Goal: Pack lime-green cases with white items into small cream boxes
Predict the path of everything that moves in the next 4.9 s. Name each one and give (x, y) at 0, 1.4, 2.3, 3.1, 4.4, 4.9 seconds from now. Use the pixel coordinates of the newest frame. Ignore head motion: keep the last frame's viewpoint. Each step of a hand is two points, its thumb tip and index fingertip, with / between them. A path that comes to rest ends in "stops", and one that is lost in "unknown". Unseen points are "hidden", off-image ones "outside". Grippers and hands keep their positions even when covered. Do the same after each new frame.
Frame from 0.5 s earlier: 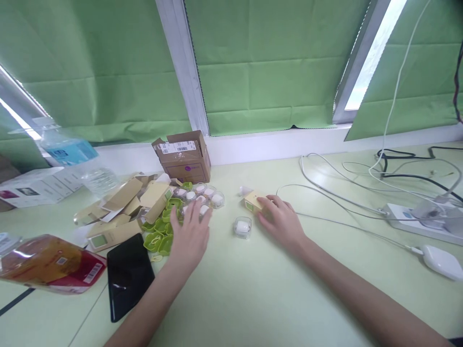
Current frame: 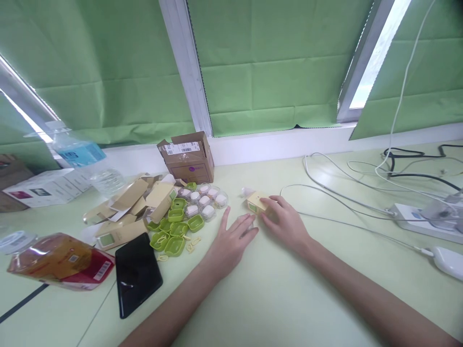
small cream cardboard box: (256, 202) (254, 229) (254, 233) (255, 228) (225, 207) (111, 201)
white item in clear shell: (250, 225) (220, 212) stops
left hand: (245, 237)/(260, 231) (251, 241)/(251, 214) (243, 230)/(245, 220) (241, 238)/(250, 234) (220, 216)/(221, 218) (153, 203)/(147, 188)
right hand: (265, 213)/(261, 201) (258, 230)/(247, 212) (250, 236)/(248, 222) (254, 231)/(253, 218) (261, 224)/(256, 220) (263, 222)/(256, 224)

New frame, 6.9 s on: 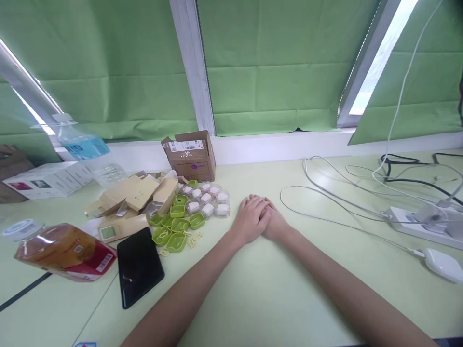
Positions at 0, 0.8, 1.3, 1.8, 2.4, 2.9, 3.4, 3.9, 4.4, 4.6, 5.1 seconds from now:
left hand: (269, 211)/(272, 204) (272, 212)/(271, 198) (277, 218)/(276, 205) (276, 217)/(276, 209) (266, 213)/(262, 197) (224, 195)/(222, 204) (204, 204)/(198, 214) (202, 214)/(201, 218) (247, 219)/(248, 228) (249, 214)/(247, 221) (201, 237)/(200, 228)

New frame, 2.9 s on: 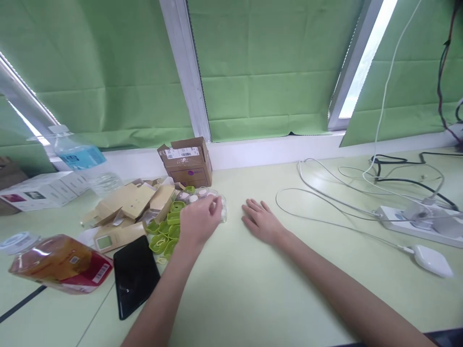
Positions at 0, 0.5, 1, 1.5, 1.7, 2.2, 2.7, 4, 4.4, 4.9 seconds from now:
lime-green case: hidden hidden hidden hidden hidden (243, 222) (242, 224) (237, 230) stops
left hand: (220, 201)/(218, 210) (201, 211)/(195, 221) (198, 221)/(198, 225) (243, 224)/(244, 233) (244, 219)/(243, 226) (198, 244)/(197, 234) (197, 237)/(203, 235) (237, 216)/(233, 224) (240, 216)/(238, 225) (244, 211)/(243, 222)
right hand: (244, 217)/(242, 209) (244, 217)/(241, 210) (245, 218)/(241, 212) (252, 225)/(240, 225) (253, 222)/(247, 228) (237, 226)/(237, 221) (235, 233)/(233, 212) (239, 224)/(234, 216) (240, 222)/(233, 216) (244, 215)/(242, 217)

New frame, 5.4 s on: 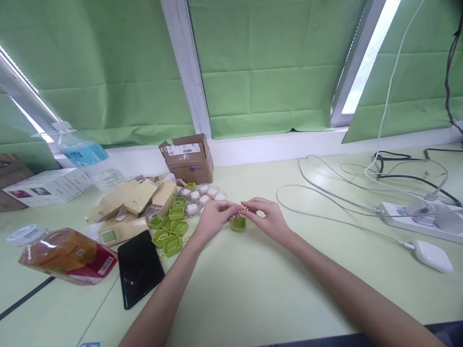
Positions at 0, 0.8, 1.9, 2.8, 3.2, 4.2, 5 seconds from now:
lime-green case: (238, 224) (238, 224) (236, 220) (241, 215) (242, 217) (242, 216) (250, 206)
left hand: (244, 206)/(243, 213) (245, 204)/(244, 213) (242, 227)/(244, 213) (244, 225)/(242, 204) (243, 227)/(243, 206) (246, 224)/(243, 206) (245, 203)/(246, 206)
right hand: (243, 212)/(239, 209) (243, 208)/(243, 207) (244, 222)/(244, 225) (243, 217)/(243, 220) (244, 221)/(248, 229) (245, 221)/(244, 230) (248, 219)/(245, 201)

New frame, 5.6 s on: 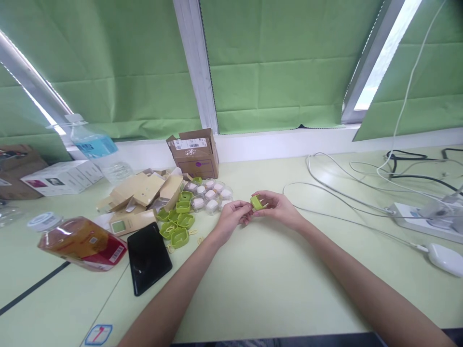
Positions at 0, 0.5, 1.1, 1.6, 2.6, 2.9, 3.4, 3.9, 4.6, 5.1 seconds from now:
white item in clear shell: hidden hidden (225, 205) (225, 205) (227, 203) (228, 203) (252, 213) (245, 207) (253, 212) (260, 216)
lime-green case: (257, 202) (262, 200) (257, 203) (256, 202) (256, 203) (264, 196) (264, 198) (264, 197) (256, 200) (258, 201)
left hand: (254, 205)/(252, 210) (255, 207)/(252, 212) (249, 211)/(252, 200) (249, 211)/(251, 217) (247, 205)/(245, 206) (236, 201)/(224, 193) (258, 219)/(259, 201) (246, 215)/(247, 196) (243, 216)/(264, 199) (245, 211)/(262, 202)
right hand: (255, 214)/(252, 198) (263, 215)/(257, 200) (252, 213)/(252, 198) (251, 211)/(252, 196) (254, 208)/(251, 197) (260, 200)/(263, 191) (260, 201)/(262, 191) (260, 200)/(262, 190) (260, 198)/(255, 202) (259, 200)/(254, 200)

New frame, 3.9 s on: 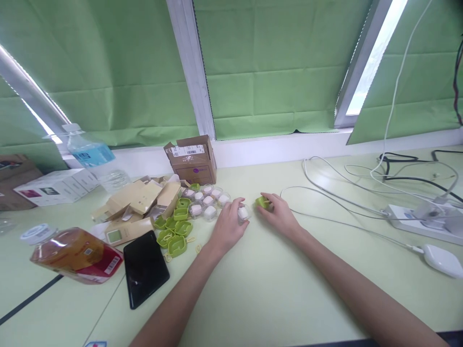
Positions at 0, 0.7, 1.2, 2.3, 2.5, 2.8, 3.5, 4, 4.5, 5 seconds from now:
white item in clear shell: (243, 213) (252, 218) (258, 222) (258, 217) (257, 217) (254, 207) (251, 204) (257, 208) stops
lime-green case: (263, 202) (254, 205) (256, 206) (253, 201) (253, 200) (264, 195) (256, 201) (259, 203) (263, 208) (260, 207)
left hand: (245, 221)/(245, 201) (242, 222)/(262, 204) (244, 216)/(260, 208) (264, 223)/(260, 216) (263, 222)/(262, 215) (259, 214)/(257, 202) (254, 210)/(253, 197) (254, 213)/(260, 204) (258, 217)/(264, 203) (260, 213)/(261, 203)
right hand: (259, 205)/(260, 195) (258, 203)/(253, 208) (257, 206)/(252, 205) (259, 198)/(259, 199) (259, 198)/(258, 196) (269, 190)/(262, 192) (260, 198)/(251, 197) (265, 199)/(251, 193) (267, 198)/(252, 198) (263, 199)/(256, 207)

